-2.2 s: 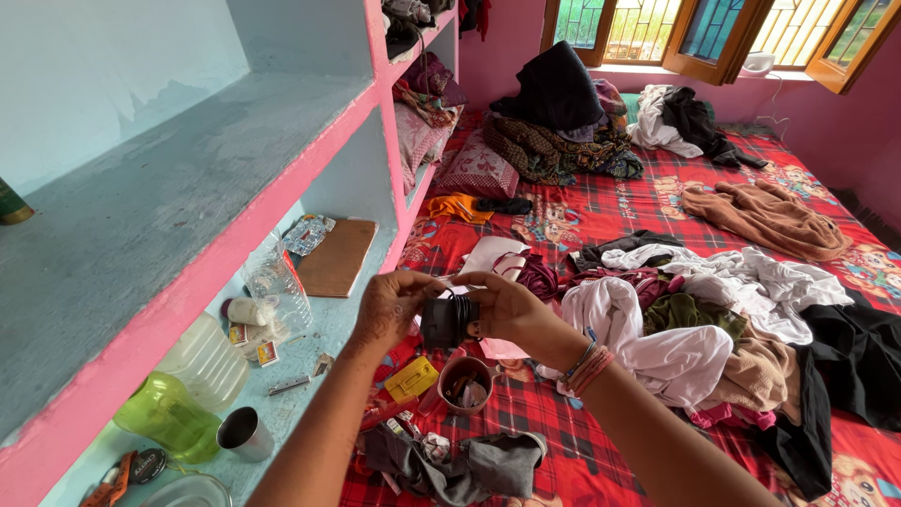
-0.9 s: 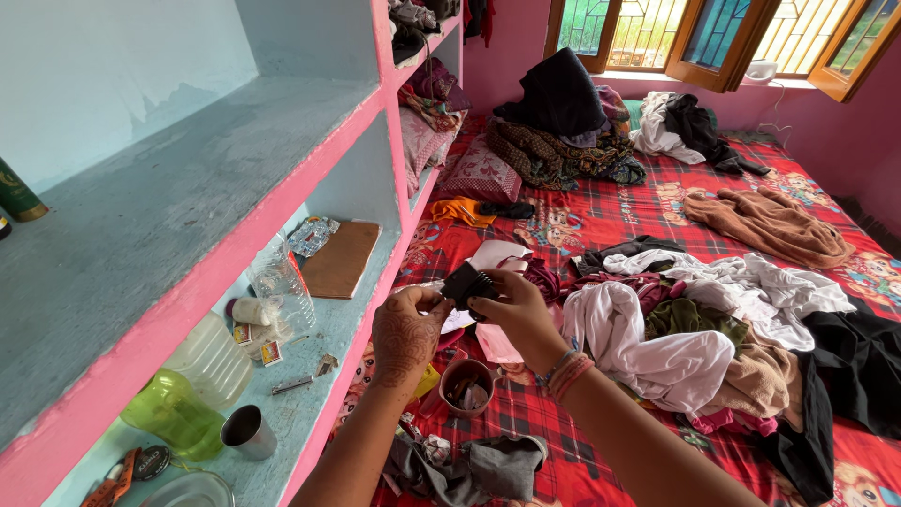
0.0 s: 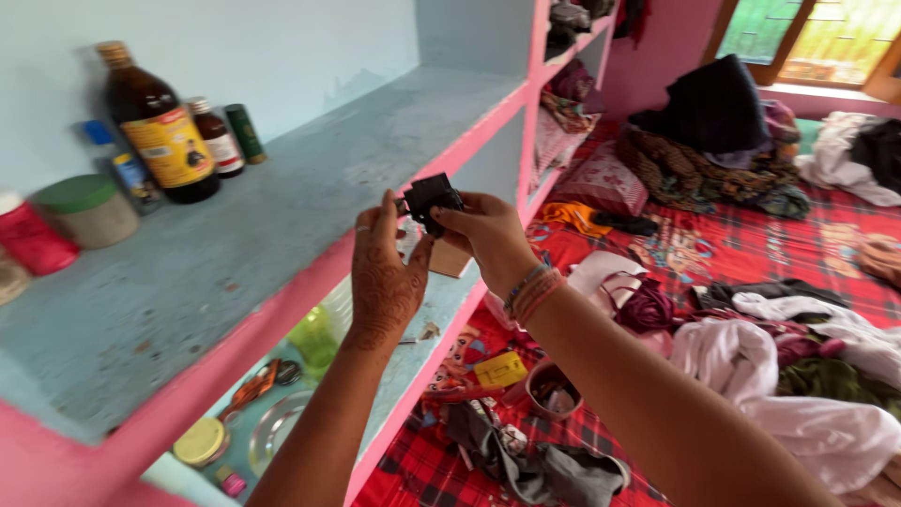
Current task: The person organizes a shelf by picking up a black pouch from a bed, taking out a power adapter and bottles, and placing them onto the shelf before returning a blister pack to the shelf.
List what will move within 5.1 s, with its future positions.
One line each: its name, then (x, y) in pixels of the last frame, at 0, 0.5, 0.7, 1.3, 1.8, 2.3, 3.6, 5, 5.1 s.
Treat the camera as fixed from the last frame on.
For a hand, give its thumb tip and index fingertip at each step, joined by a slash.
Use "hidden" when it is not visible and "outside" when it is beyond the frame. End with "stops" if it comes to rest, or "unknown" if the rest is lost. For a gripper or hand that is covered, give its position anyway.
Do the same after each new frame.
black power adapter with cable: (432, 201) (212, 203) (169, 250) (33, 285) (34, 288) (24, 296) (24, 296) hidden hidden
left hand: (428, 239)/(388, 186) (239, 248)/(175, 205) (201, 276)/(138, 263) (123, 321)/outside (160, 324)/(9, 295) (168, 297)/(147, 288) (173, 303)/(134, 250) (543, 311)/(540, 295) (545, 316)/(543, 298)
right hand: (440, 210)/(437, 200) (238, 217)/(240, 207) (196, 264)/(215, 256) (62, 295)/(106, 289) (78, 264)/(100, 269) (178, 220)/(168, 219) (152, 219)/(158, 219) (579, 305)/(579, 294) (583, 308)/(582, 296)

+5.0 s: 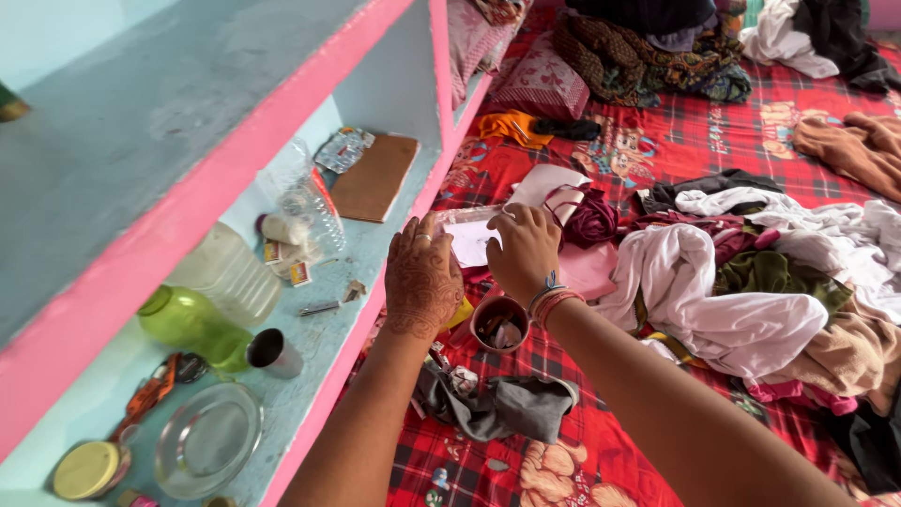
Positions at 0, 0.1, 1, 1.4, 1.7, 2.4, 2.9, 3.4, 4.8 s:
green hair oil bottle: hidden hidden hidden (424, 336) (424, 336) (424, 336) (436, 335) (481, 305) (542, 200)
dark gray cloth: (496, 404) (496, 404) (496, 404) (496, 404) (496, 404) (496, 404) (496, 404) (491, 375) (509, 286)
brownish-pink mug with small items: (500, 325) (500, 325) (500, 325) (500, 325) (496, 319) (546, 300) (534, 320) stops
left hand: (448, 255)/(444, 235) (452, 259)/(448, 238) (475, 309)/(470, 293) (473, 329)/(469, 313) (461, 336)/(448, 316) (430, 329)/(422, 324) (450, 334)/(437, 343) (448, 310)/(458, 314) (489, 376)/(459, 328)
right hand: (492, 241)/(492, 227) (498, 242)/(497, 229) (523, 297)/(518, 283) (523, 317)/(508, 303) (514, 320)/(511, 317) (518, 296)/(518, 281) (484, 333)/(482, 324) (482, 312)/(484, 317) (533, 245)/(510, 251)

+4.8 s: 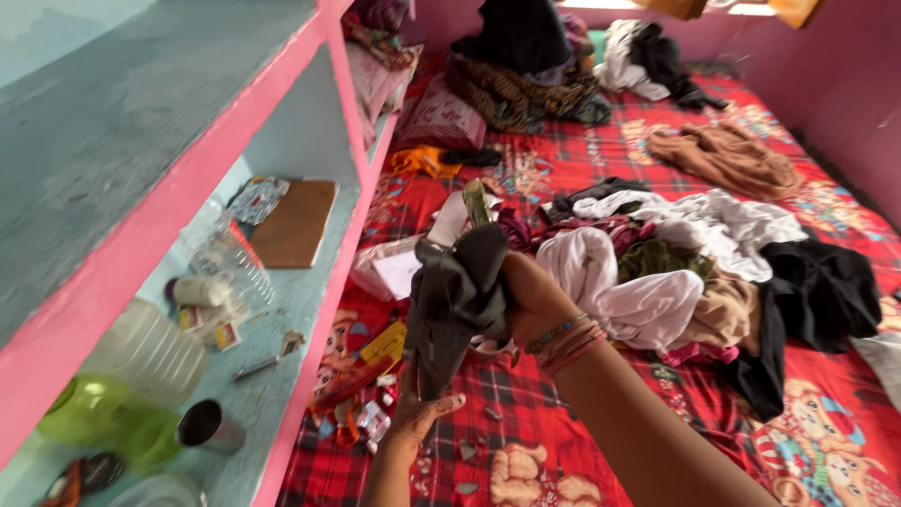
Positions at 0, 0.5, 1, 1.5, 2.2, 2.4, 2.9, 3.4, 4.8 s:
green hair oil bottle: (477, 208) (555, 239) (495, 270) (497, 272) (500, 275) (514, 284) (522, 312) (479, 287) (442, 271)
dark gray cloth: (456, 301) (480, 309) (417, 299) (478, 286) (393, 313) (394, 319) (406, 314) (432, 315) (414, 313)
left hand: (455, 394)/(415, 354) (480, 344)/(486, 330) (425, 291)/(409, 292) (499, 308)/(497, 267) (389, 285)/(387, 285) (395, 285)/(389, 297) (408, 276)/(401, 262) (461, 274)/(453, 262) (426, 266)/(410, 267)
right hand: (477, 251)/(458, 261) (532, 262)/(522, 265) (493, 293)/(488, 291) (520, 264)/(492, 277) (527, 288)/(525, 284) (543, 269)/(538, 260) (516, 286)/(515, 286) (487, 301)/(484, 275) (456, 296)/(467, 279)

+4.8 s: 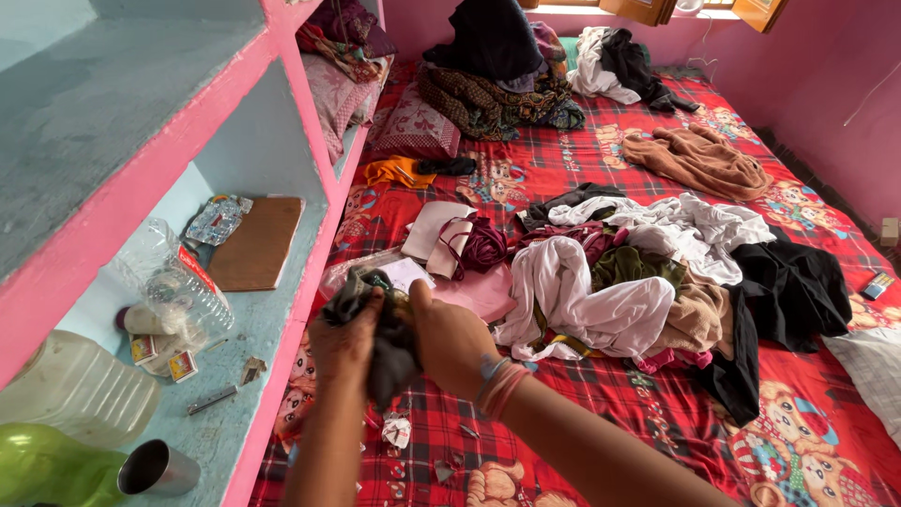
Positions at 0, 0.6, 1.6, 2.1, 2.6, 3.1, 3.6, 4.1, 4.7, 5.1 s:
green hair oil bottle: (397, 297) hidden (402, 305) (423, 264) (426, 279) (430, 296) (468, 267) (443, 286) (445, 275) (424, 265)
dark gray cloth: (380, 335) (393, 344) (416, 365) (443, 351) (428, 327) (410, 327) (456, 374) (422, 359) (437, 374) (448, 378)
left hand: (382, 291)/(367, 292) (377, 299)/(381, 299) (399, 319)/(405, 327) (447, 330)/(430, 288) (438, 308)/(428, 260) (418, 290)/(396, 252) (455, 333)/(439, 311) (406, 303)/(401, 299) (421, 318)/(410, 314) (461, 322)/(443, 272)
right hand: (411, 324)/(422, 305) (424, 329)/(420, 305) (438, 328)/(424, 295) (445, 289)/(424, 278) (457, 294)/(424, 300) (443, 296)/(420, 293) (483, 257)/(471, 270) (455, 278)/(450, 287) (450, 273)/(440, 283) (452, 259)/(413, 271)

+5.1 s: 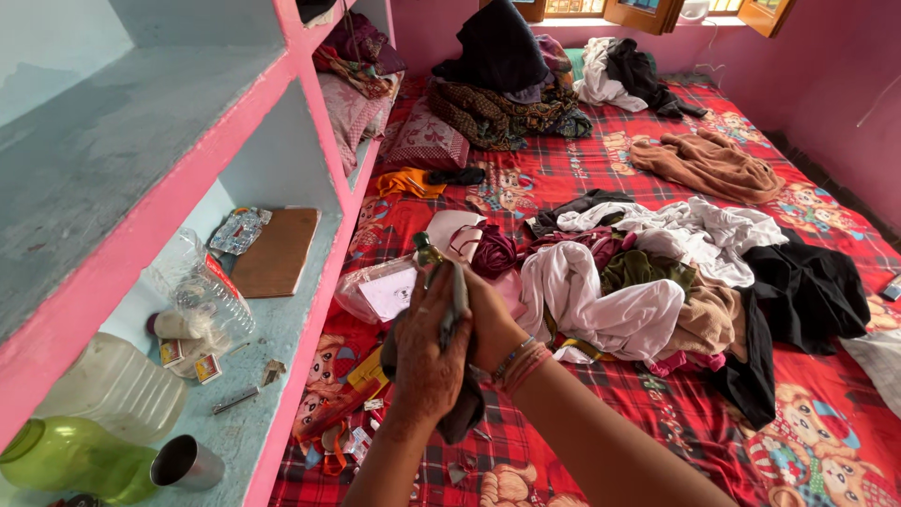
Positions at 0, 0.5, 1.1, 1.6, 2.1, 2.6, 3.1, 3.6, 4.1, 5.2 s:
green hair oil bottle: (429, 263) (443, 308) (414, 271) (183, 204) outside outside outside outside outside outside
dark gray cloth: (453, 369) (414, 329) (430, 415) (430, 415) (430, 415) hidden hidden hidden hidden hidden
left hand: (463, 313)/(446, 267) (397, 272)/(378, 260) (412, 295)/(411, 272) (195, 252)/(184, 223) outside outside outside outside outside outside
right hand: (456, 257)/(420, 269) (442, 300)/(428, 283) (421, 275)/(405, 259) (203, 242)/(177, 183) outside outside outside outside outside outside

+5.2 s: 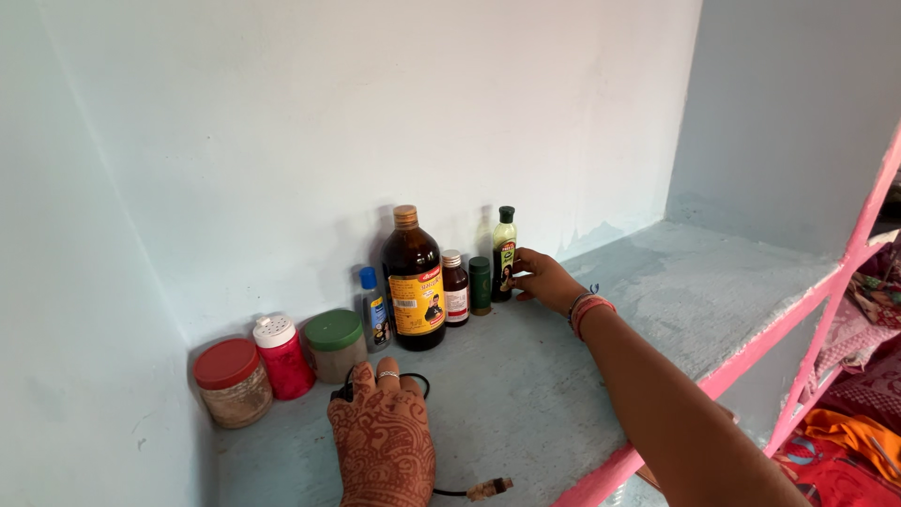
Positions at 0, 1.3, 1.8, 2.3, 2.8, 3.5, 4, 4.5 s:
black power adapter with cable: (346, 392) (510, 413) (627, 366) (680, 439) (649, 406) outside (698, 398) (673, 443)
green hair oil bottle: (503, 256) (501, 274) stops
left hand: (410, 428)/(403, 395) (485, 363)/(507, 372) (603, 451)/(597, 389) (621, 504)/(629, 498) (600, 450)/(619, 439) (604, 431)/(598, 417) outside/(635, 496) outside/(662, 486)
right hand: (513, 281)/(501, 259) (513, 425)/(511, 370) (681, 369)/(646, 364) (694, 448)/(686, 382) (761, 487)/(721, 395) outside/(665, 496) (763, 415)/(720, 395) (733, 440)/(688, 410)

